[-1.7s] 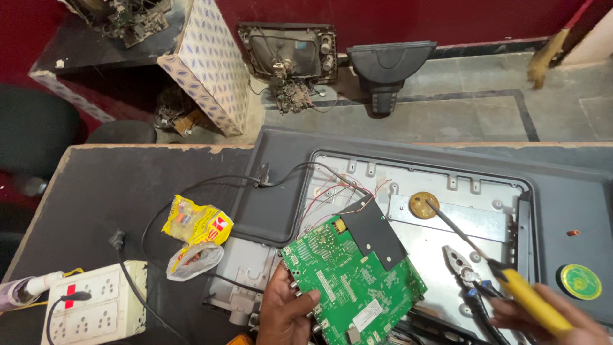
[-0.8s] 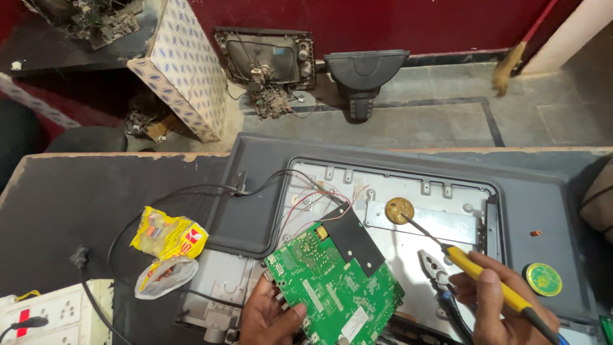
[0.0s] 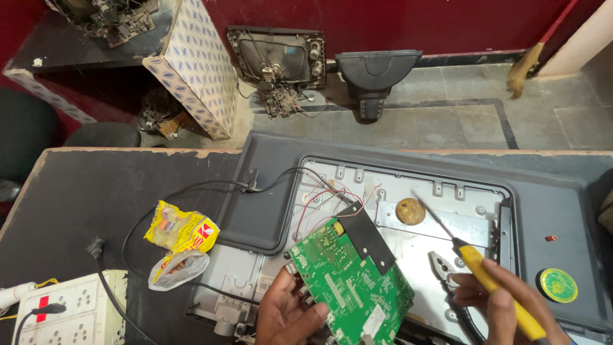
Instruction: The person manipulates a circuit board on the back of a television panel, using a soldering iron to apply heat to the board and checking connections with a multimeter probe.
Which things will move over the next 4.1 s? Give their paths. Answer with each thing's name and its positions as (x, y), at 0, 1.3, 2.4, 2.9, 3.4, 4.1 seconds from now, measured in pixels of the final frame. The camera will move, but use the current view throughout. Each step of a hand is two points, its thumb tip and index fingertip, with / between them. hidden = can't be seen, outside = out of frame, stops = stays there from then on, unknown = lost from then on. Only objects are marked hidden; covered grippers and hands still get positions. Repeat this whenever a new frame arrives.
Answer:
green circuit board: (351, 279) (435, 234) (364, 263) (337, 285) stops
yellow soldering iron: (472, 258) (544, 233) (445, 307) (417, 329) (407, 325) (406, 326)
left hand: (323, 306)/(318, 253) (380, 274)/(353, 226) (352, 269)/(339, 230) (287, 287)/(295, 265) (280, 293)/(290, 266) (281, 293)/(292, 267)
right hand: (495, 293)/(485, 271) (526, 261)/(553, 267) unknown

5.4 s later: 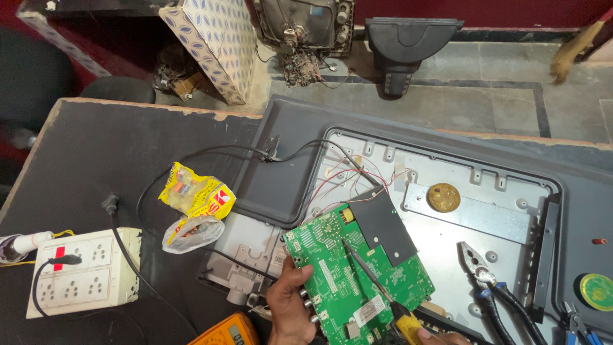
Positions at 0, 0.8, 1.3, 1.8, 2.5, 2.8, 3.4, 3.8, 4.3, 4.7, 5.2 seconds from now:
green circuit board: (358, 266) (358, 267) (359, 267) (359, 268) (361, 268) (361, 268) (359, 269) (359, 270) (355, 272) (355, 289) (354, 294)
yellow soldering iron: (408, 326) (432, 300) (434, 298) (439, 289) (444, 279) (445, 286) (446, 284) (441, 282) (423, 301) (409, 332) outside
left hand: (305, 267)/(315, 243) (305, 267)/(316, 246) (306, 266)/(317, 246) (311, 270)/(320, 246) (315, 269)/(324, 244) (315, 268)/(323, 245) (316, 269)/(323, 245) (315, 267)/(321, 245) (311, 265)/(318, 242) (309, 283)/(321, 258) (302, 299)/(311, 262)
right hand: (418, 319)/(410, 327) (478, 320)/(454, 299) (481, 316)/(453, 297) (474, 304)/(465, 285) (470, 293)/(462, 272) (472, 301)/(467, 282) (472, 297)/(468, 283) (470, 299)/(464, 282) (440, 322)/(442, 300) outside/(426, 335) outside

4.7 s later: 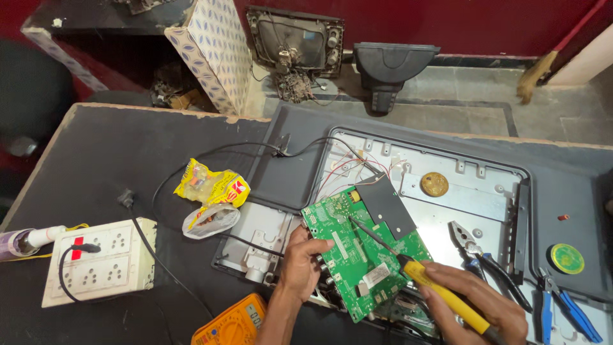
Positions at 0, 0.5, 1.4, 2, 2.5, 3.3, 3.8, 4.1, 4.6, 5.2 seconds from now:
green circuit board: (367, 245) (367, 249) (360, 243) (363, 240) (365, 241) (362, 235) (361, 230) stops
yellow soldering iron: (414, 270) (411, 289) (399, 288) (404, 302) (400, 306) (387, 307) (383, 302) (381, 302) (379, 298) (377, 295)
left hand: (328, 241)/(336, 222) (322, 255)/(328, 226) (323, 247)/(330, 218) (328, 245)/(331, 219) (330, 245)/(333, 218) (328, 242)/(335, 220) (331, 225)/(337, 215) stops
right hand: (426, 290)/(428, 270) (420, 310)/(425, 289) (406, 308)/(413, 292) (422, 321)/(417, 301) (406, 320)/(408, 300) (388, 319)/(390, 302) (379, 317)/(384, 303) (378, 313)/(382, 294) (384, 316)/(378, 305) (378, 311)/(373, 301)

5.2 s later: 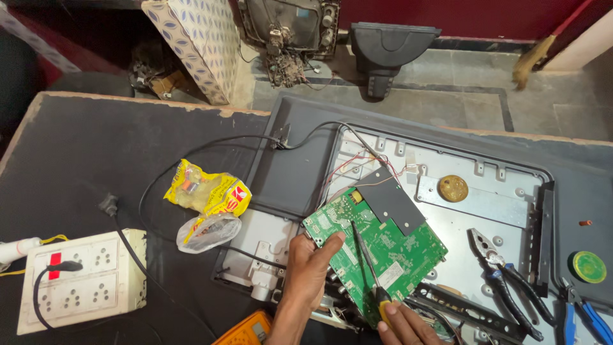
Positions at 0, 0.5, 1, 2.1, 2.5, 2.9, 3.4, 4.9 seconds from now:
green circuit board: (375, 245) (372, 244) (377, 261) stops
yellow soldering iron: (386, 310) (379, 308) (471, 264) (469, 275) (461, 274) (458, 273) (455, 262) (464, 239)
left hand: (343, 237)/(347, 227) (340, 237)/(344, 224) (345, 251)/(349, 239) (352, 251)/(357, 247) stops
right hand: (387, 327)/(383, 317) (379, 325)/(375, 315) (442, 306)/(445, 285) (494, 283)/(486, 277) (488, 274)/(481, 269) (481, 278)/(474, 270) (484, 266)/(473, 255) (489, 227)/(476, 228)

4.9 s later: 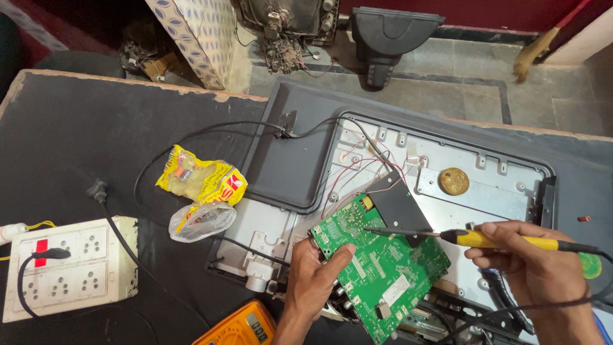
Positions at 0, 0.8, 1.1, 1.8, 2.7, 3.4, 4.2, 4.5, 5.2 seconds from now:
yellow soldering iron: (469, 239) (462, 233) (468, 234) (461, 210) (445, 243) (436, 292) (458, 263) (455, 263) (453, 262)
right hand: (497, 227)/(482, 228) (483, 222)/(469, 224) (493, 223)/(482, 224) (477, 193)/(467, 201) (463, 255)/(457, 241) (444, 309)/(454, 296) (474, 268)/(478, 260) (471, 268)/(475, 260) (467, 268)/(470, 258)

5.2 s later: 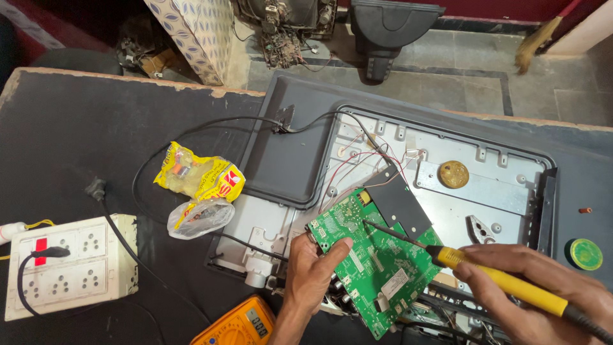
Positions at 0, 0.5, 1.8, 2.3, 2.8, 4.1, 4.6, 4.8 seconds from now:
yellow soldering iron: (450, 258) (519, 212) (445, 268) (447, 267) (442, 260) (424, 306) (397, 320) (395, 319)
right hand: (464, 264)/(468, 254) (528, 219)/(539, 210) (465, 282)/(467, 273) (464, 278)/(468, 270) (453, 278)/(452, 263) (428, 324)/(441, 312) (412, 319)/(402, 314) (409, 312)/(400, 308)

